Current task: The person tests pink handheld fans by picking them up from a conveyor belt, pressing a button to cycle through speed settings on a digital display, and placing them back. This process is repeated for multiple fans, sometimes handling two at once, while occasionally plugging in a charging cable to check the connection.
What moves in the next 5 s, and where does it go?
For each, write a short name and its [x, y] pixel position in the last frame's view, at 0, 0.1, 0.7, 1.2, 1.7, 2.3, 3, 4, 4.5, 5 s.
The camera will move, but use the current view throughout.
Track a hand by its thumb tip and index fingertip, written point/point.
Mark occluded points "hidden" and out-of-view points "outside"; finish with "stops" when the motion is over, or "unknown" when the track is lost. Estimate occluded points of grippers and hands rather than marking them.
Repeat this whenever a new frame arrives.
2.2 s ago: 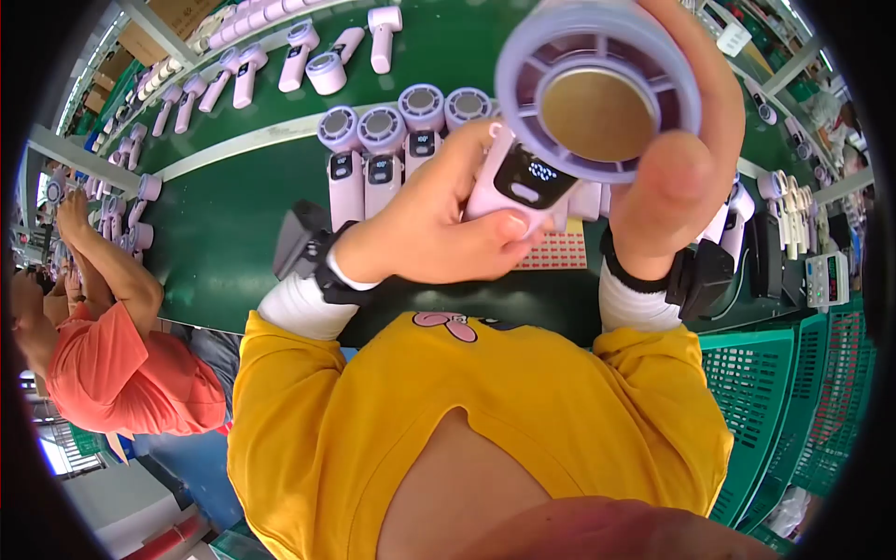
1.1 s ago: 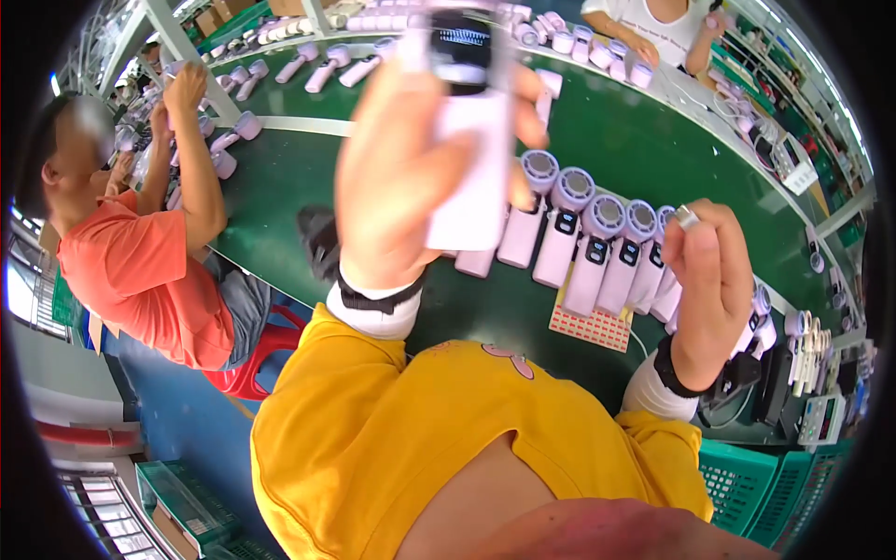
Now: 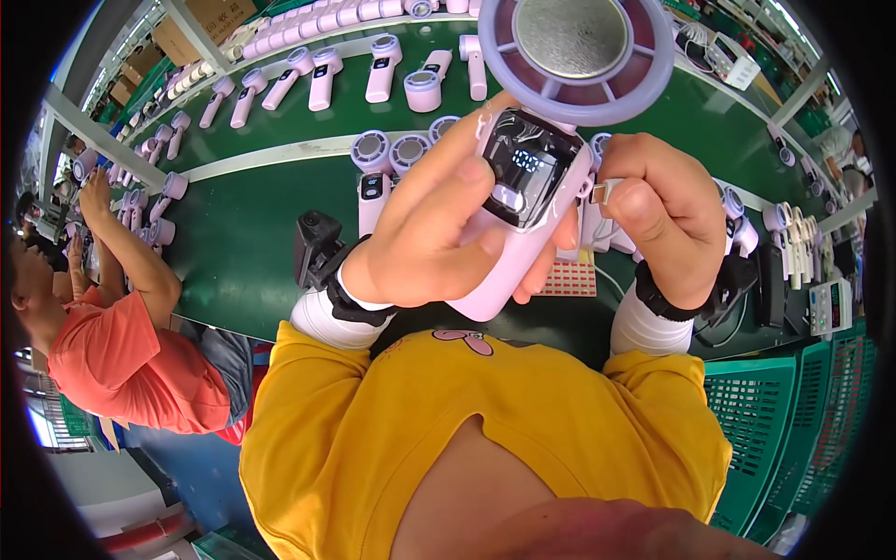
pink handheld fan: [529, 175] [532, 183] [529, 156] [509, 137] [152, 250] [398, 73] [433, 65] stops
pink handheld fan: [371, 189] [371, 189] [371, 189] [371, 189] [371, 189] [371, 189] [361, 164] [529, 205] [95, 304] [110, 173]
white charging cable: [603, 193] [608, 206] [575, 164] [551, 145] [688, 99] [805, 184] [754, 133] [677, 117] [594, 54] [532, 113]
left hand: [495, 180]/[554, 125] [495, 191]/[559, 134] [502, 190]/[538, 120] [523, 179]/[508, 88] [180, 393]/[114, 260] [414, 89]/[401, 73] [377, 219]/[362, 214] [513, 268]/[524, 197] [176, 481]/[89, 378] [261, 361]/[202, 237]
right hand: [619, 195]/[610, 207] [622, 208]/[612, 216] [578, 173]/[582, 189] [562, 156]/[567, 169] [704, 114]/[681, 101] [816, 195]/[783, 168] [752, 130]/[718, 100] [695, 107]/[629, 69] [609, 80]/[581, 76] [558, 112]/[549, 141]

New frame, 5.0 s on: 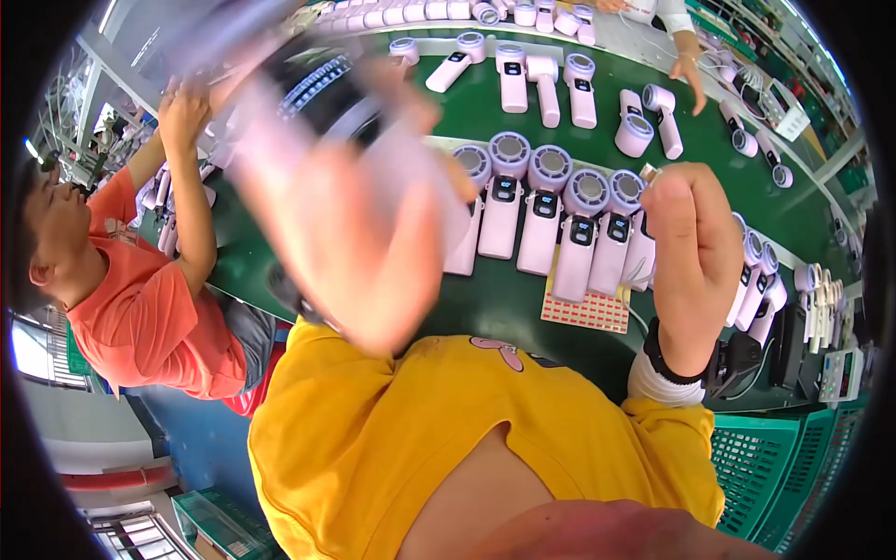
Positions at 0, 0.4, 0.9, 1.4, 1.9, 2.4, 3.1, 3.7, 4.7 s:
pink handheld fan: [329, 119] [594, 199] [615, 238] [611, 233] [557, 152] [491, 217] [618, 115] stops
pink handheld fan: [466, 217] [466, 217] [466, 217] [466, 217] [466, 217] [466, 217] [466, 217] [542, 209] [493, 370]
white charging cable: [651, 175] [645, 194] [654, 264] [646, 248] [691, 211] [830, 245] [855, 289] [709, 153] [662, 185]
left hand: [429, 364]/[395, 228] [565, 199]/[603, 195] [593, 277]/[620, 261] [605, 272]/[633, 205] [487, 180]/[497, 72] [483, 237]/[446, 162] [577, 125]/[562, 116] [544, 246]/[512, 211] [386, 447]/[502, 244]
right hand: [674, 182]/[656, 201] [661, 185]/[649, 214] [660, 264]/[651, 273] [646, 260]/[640, 266] [694, 231]/[683, 229] [832, 257]/[818, 229] [859, 302]/[842, 268] [736, 188]/[710, 160] [681, 212]/[678, 181]

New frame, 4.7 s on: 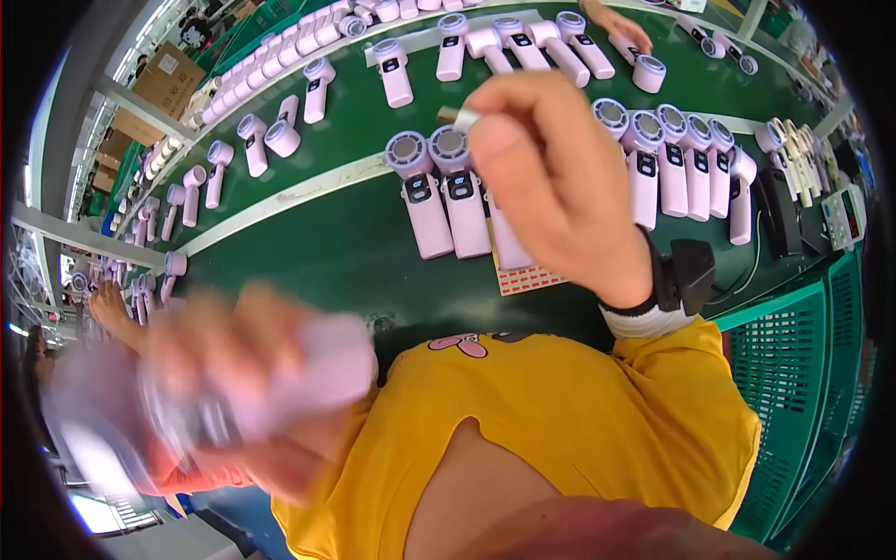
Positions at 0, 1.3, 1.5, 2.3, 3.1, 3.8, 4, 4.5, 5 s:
pink handheld fan: [217, 399] [360, 204] [354, 191] [207, 458] [431, 66] [443, 56] stops
pink handheld fan: [419, 193] [419, 193] [419, 193] [419, 193] [419, 193] [409, 191] [408, 187] [439, 217] [382, 270]
white charging cable: [461, 119] [483, 191] [466, 158] [533, 148] [830, 123] [781, 87] [755, 92] [467, 58] [457, 86]
left hand: [199, 456]/[198, 308] [409, 207]/[445, 152] [413, 201]/[407, 99] [146, 460]/[117, 334] [449, 84]/[440, 77] [421, 234]/[391, 220] [424, 213]/[394, 203] [469, 264]/[416, 214] [432, 304]/[447, 247]
right hand: [494, 136]/[489, 101] [484, 202]/[502, 203] [467, 178]/[486, 183] [493, 159]/[498, 158] [848, 141]/[807, 102] [808, 107]/[760, 68] [765, 84]/[717, 48] [494, 78]/[460, 76] [469, 117]/[446, 66]

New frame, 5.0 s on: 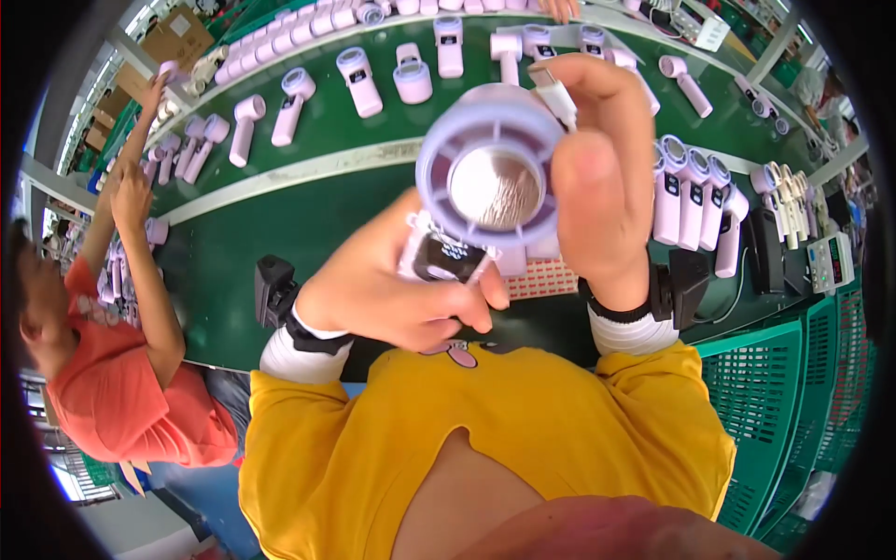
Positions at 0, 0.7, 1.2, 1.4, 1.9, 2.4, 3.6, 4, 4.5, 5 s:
pink handheld fan: [455, 245] [155, 421] [438, 182] [454, 188] [447, 162] [407, 177] [444, 74] stops
pink handheld fan: [473, 191] [473, 191] [473, 191] [473, 191] [473, 191] [473, 191] [473, 191] [444, 187] [478, 204] [484, 229]
white charging cable: [553, 95] [462, 161] [488, 180] [496, 216] [487, 162] [472, 178] [532, 313] [506, 328] [525, 48] [601, 75]
left hand: [478, 286]/[484, 237] outside/[146, 456] [412, 214]/[460, 181] [427, 212]/[470, 149] [436, 192]/[440, 102] [393, 222]/[369, 104] [423, 108]/[406, 102] [441, 231]/[418, 215] [486, 278]/[449, 229] [484, 300]/[504, 209]
right hand: [564, 125]/[541, 75] [475, 174]/[486, 156] [499, 183]/[506, 199] [509, 210]/[525, 222] [494, 179]/[511, 194] [485, 187]/[492, 186] [549, 321]/[567, 298] [523, 329]/[538, 306] [565, 71]/[516, 59] [643, 95]/[572, 28]

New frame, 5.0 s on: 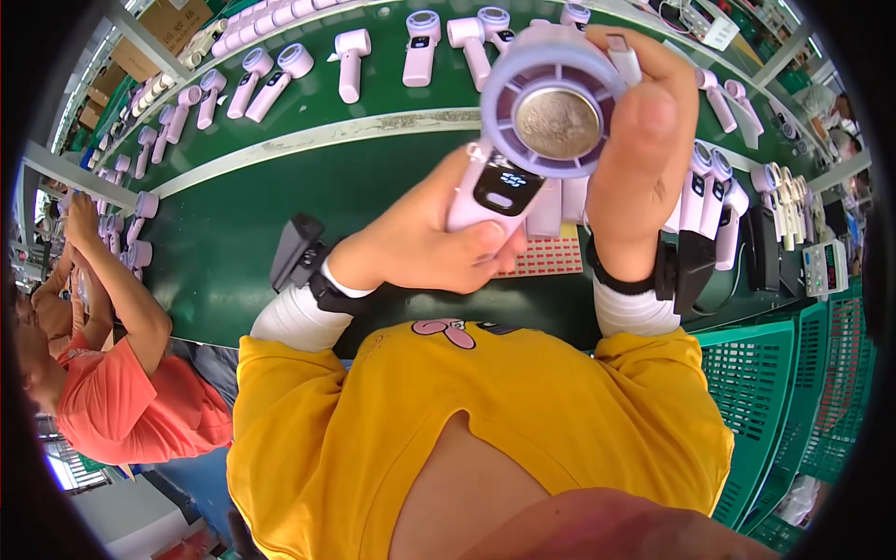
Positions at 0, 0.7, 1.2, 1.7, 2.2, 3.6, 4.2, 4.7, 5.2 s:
pink handheld fan: [511, 179] [120, 474] [416, 171] [414, 156] [364, 172] [521, 23] stops
pink handheld fan: [508, 219] [508, 219] [508, 219] [508, 219] [508, 219] [508, 219] [432, 153] [478, 224] hidden
white charging cable: [624, 60] [469, 135] [510, 114] [506, 146] [479, 159] hidden [560, 4] [534, 20] [499, 46]
left hand: [509, 239]/[527, 167] [116, 512]/[37, 265] [435, 212]/[475, 134] [432, 211]/[442, 129] [415, 195]/[418, 105] [503, 145]/[484, 128] [452, 217]/[429, 196] [484, 272]/[477, 202] [53, 305]/[237, 143]
right hand: [655, 77]/[604, 21] [482, 147]/[496, 139] [523, 127]/[520, 149] [506, 173]/[519, 181] [495, 170]/[504, 175] unknown

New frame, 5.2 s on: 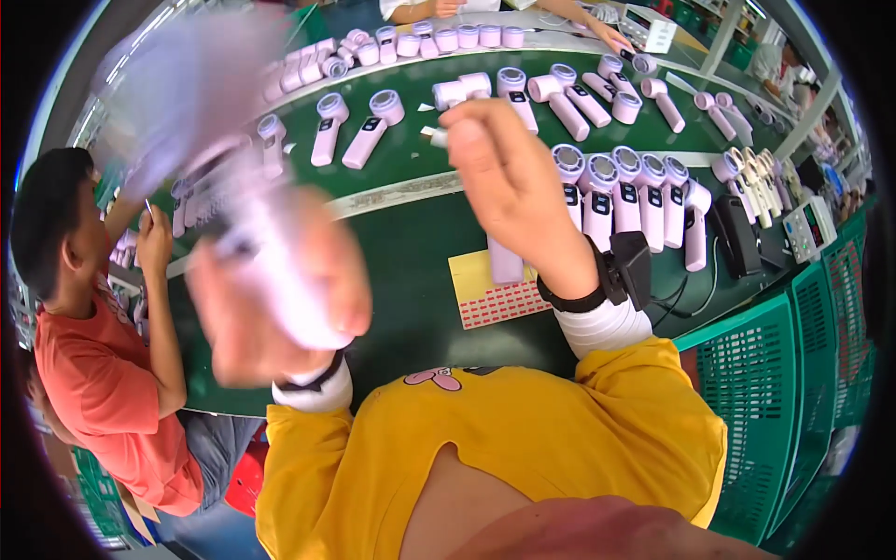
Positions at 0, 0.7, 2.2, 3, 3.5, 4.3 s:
pink handheld fan: [245, 217] [175, 390] [303, 228] [220, 242] [190, 380] [517, 106]
white charging cable: [437, 136] [407, 172] [416, 193] [418, 190] [441, 218] [478, 264]
left hand: [210, 263]/[313, 204] [213, 397]/[230, 315] [406, 257]/[401, 215] [299, 235]/[329, 194] [229, 367]/[185, 270] [524, 130]/[516, 122]
right hand: [463, 135]/[465, 129] [421, 186]/[434, 184] [411, 199]/[431, 209] [419, 199]/[432, 201] [414, 321]/[443, 299] [493, 276]/[516, 260]

